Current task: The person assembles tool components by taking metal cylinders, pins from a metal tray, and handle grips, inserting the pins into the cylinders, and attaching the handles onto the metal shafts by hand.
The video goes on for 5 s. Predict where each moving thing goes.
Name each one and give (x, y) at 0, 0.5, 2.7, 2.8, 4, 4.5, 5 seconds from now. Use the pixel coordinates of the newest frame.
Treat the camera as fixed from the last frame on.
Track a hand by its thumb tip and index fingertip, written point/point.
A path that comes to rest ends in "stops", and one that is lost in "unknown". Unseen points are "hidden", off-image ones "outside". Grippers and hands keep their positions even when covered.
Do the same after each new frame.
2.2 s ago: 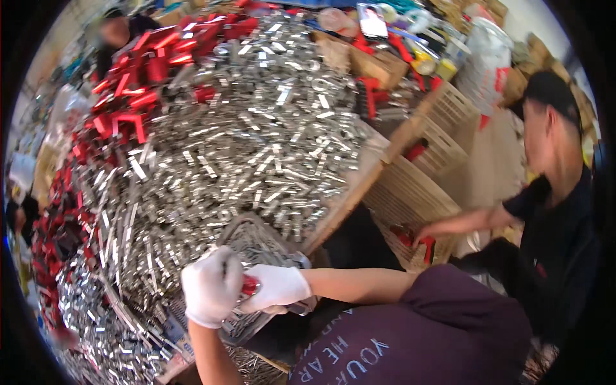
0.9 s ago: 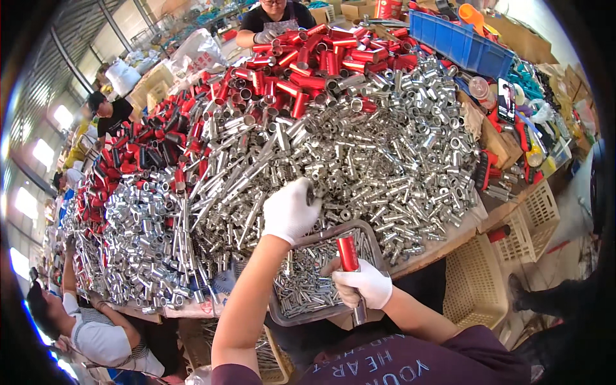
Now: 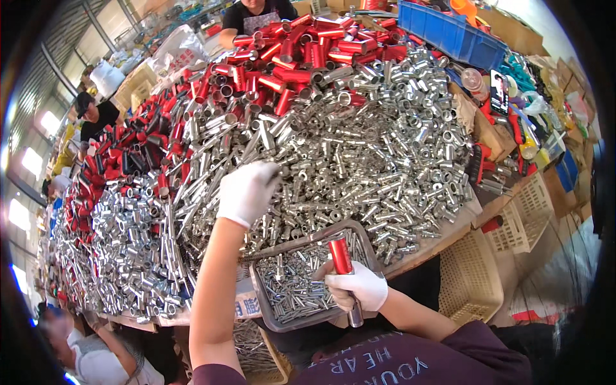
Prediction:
metal tool shaft with red sleeve: (345, 270) (341, 287) (345, 272) (345, 273) (345, 314) (345, 290) (340, 290)
red and black handle grip: hidden hidden (173, 157) (172, 159) (293, 292) (274, 293) (268, 287)
small metal fitting: (273, 177) (318, 254) hidden hidden hidden hidden hidden
left hand: (276, 179)/(275, 170) (315, 240)/(317, 242) (184, 159)/(167, 164) (183, 158)/(164, 165) (308, 303)/(285, 285) (295, 286)/(278, 289) (291, 277)/(279, 281)
right hand: (327, 279)/(317, 279) (324, 302)/(313, 297) (327, 284)/(319, 283) (327, 283)/(320, 281) (337, 336)/(336, 334) (339, 304)/(335, 300) (332, 295)/(328, 293)

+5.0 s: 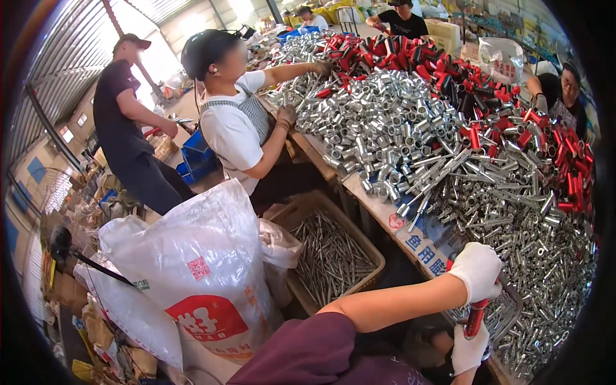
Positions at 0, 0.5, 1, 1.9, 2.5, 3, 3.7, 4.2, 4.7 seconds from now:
metal tool shaft with red sleeve: (473, 327) (475, 328) (471, 331) (473, 344) (479, 335) (487, 345) (511, 366) (503, 346) (498, 339)
red and black handle grip: (472, 274) (500, 272) (525, 267) (522, 283) (550, 283) (551, 295) hidden (521, 377) (520, 366)
left hand: (493, 286)/(479, 280) (504, 286)/(507, 272) (522, 280)/(509, 278) (527, 242)/(535, 286) (555, 275)/(548, 279) (556, 271)/(549, 293) (494, 310)/(491, 299) (476, 318)/(482, 308) (476, 312)/(479, 303)
right hand: (465, 324)/(466, 320) (456, 329)/(457, 328) (457, 333)/(452, 331) (459, 347)/(451, 346) (476, 334)/(465, 331) (476, 354)/(456, 362) (518, 363)/(511, 341) (508, 340)/(498, 325) (499, 334)/(492, 320)

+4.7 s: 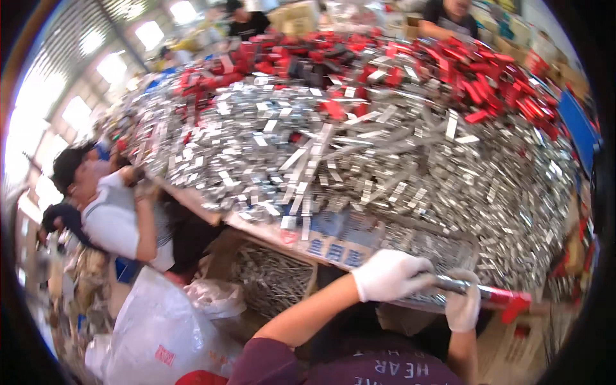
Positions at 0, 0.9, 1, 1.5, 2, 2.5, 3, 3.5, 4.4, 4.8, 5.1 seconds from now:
metal tool shaft with red sleeve: (472, 291) (491, 273) (492, 277) (499, 296) (506, 280) (492, 304) (505, 286) (508, 290) (468, 343) (421, 317) (407, 317)
red and black handle grip: (515, 304) hidden hidden hidden hidden hidden hidden hidden (519, 350) (439, 330) (420, 323)
left hand: (427, 282)/(427, 269) (419, 248)/(419, 251) (438, 258)/(436, 258) (444, 272)/(428, 280) (445, 273)/(443, 257) (447, 311)/(441, 299) (458, 306)/(469, 273) (466, 295)/(482, 261) (422, 355)/(426, 349) (397, 295)/(398, 284) (373, 263)/(386, 265)
right hand: (472, 284)/(455, 273) (478, 272)/(487, 259) (487, 275)/(488, 260) (474, 293)/(478, 277) (503, 284)/(500, 273) (486, 286)/(485, 274) (483, 288)/(481, 277) (499, 281)/(490, 269) (483, 344)/(484, 327) (429, 334)/(436, 325) (411, 328)/(421, 321)

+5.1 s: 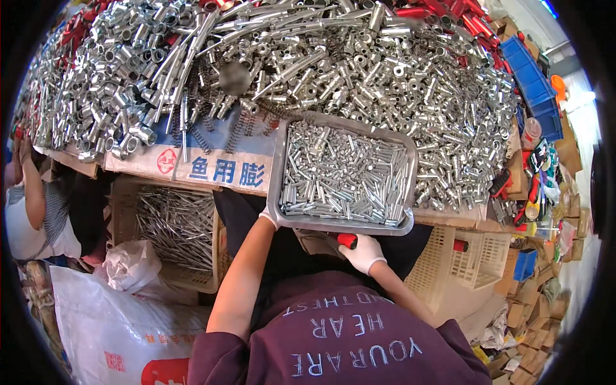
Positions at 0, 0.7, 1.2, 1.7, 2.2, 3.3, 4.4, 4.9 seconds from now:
metal tool shaft with red sleeve: (332, 237) hidden hidden hidden hidden (349, 253) hidden hidden
red and black handle grip: (349, 241) hidden hidden hidden hidden (305, 270) hidden hidden
left hand: (276, 179)/(293, 178) (345, 252)/(347, 234) (344, 253)/(339, 239) (342, 254)/(337, 238) (335, 253)/(331, 236) (357, 303)/(358, 290) (368, 90)/(370, 69) (309, 27)/(318, 22)
right hand: (340, 248)/(348, 238) (333, 225)/(333, 209) (297, 228)/(307, 220) (299, 229)/(309, 215) (307, 215)/(321, 210) (376, 218)/(361, 220) (416, 246)/(417, 246) (408, 222)/(393, 221)

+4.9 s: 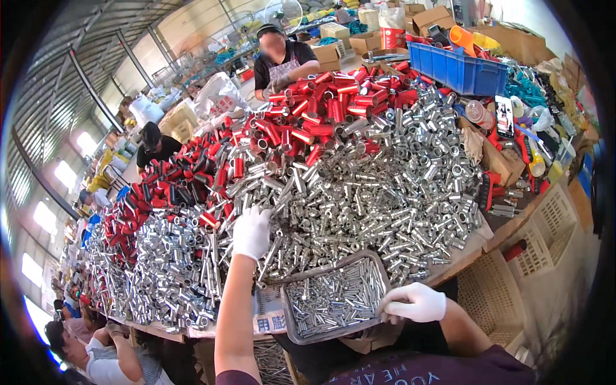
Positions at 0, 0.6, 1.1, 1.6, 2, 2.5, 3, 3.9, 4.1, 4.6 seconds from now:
long steel rod: hidden (376, 271) (384, 263) (375, 259) (360, 277) (359, 302) (347, 307) (328, 309) (332, 310) hidden
silver metal cylinder: hidden hidden (291, 194) (258, 242) (264, 279) (357, 318) (329, 312) (315, 311) (323, 312) (283, 292)
red metal sleeve: hidden hidden (278, 193) (267, 231) (267, 242) stops
left hand: (266, 221)/(270, 213) (305, 185)/(302, 173) (288, 213)/(283, 209) (263, 241)/(255, 239) (268, 280)/(259, 273) (366, 328)/(368, 320) (345, 312)/(345, 302) (315, 318)/(310, 304) (316, 320)/(312, 311) (284, 300)/(282, 296)
right hand: (387, 308)/(379, 311) (358, 277)/(359, 270) (369, 267)/(370, 260) (361, 262)/(361, 255) (360, 276)/(354, 275) (359, 295)/(338, 292) (355, 311)/(348, 297) (333, 315)/(330, 301) (332, 316)/(328, 305) (311, 224)/(303, 204)

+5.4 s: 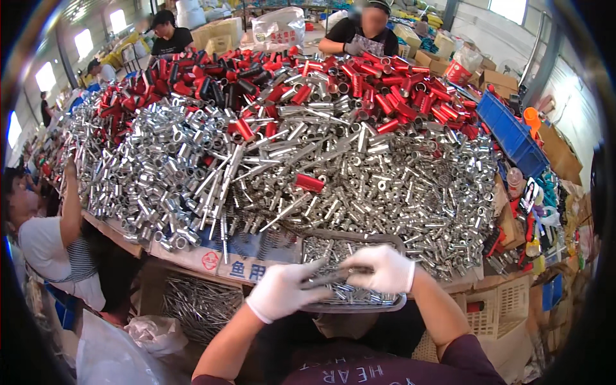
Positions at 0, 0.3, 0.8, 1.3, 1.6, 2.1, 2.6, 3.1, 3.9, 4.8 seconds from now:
silver metal cylinder: (325, 279) (334, 261) (217, 95) (264, 83) (254, 85) (283, 47) (256, 79) (261, 75) (242, 91) (408, 276)
slim silver metal tube: hidden hidden hidden hidden hidden hidden hidden hidden (242, 103) (340, 261)
left hand: (329, 293)/(322, 262) (323, 273)/(318, 257) (225, 104)/(213, 108) (267, 91)/(258, 89) (257, 99)/(254, 100) (292, 52)/(285, 62) (255, 89)/(249, 91) (259, 92)/(251, 94) (234, 112)/(234, 105) (327, 274)/(326, 289)
right hand: (350, 283)/(342, 269) (360, 268)/(356, 256) (360, 269)/(360, 264) (364, 275)/(363, 268) (362, 275)/(362, 268) (361, 273)/(360, 270) (363, 276)/(363, 271) (365, 281)/(364, 272) (360, 272)/(360, 269) (429, 291)/(415, 277)

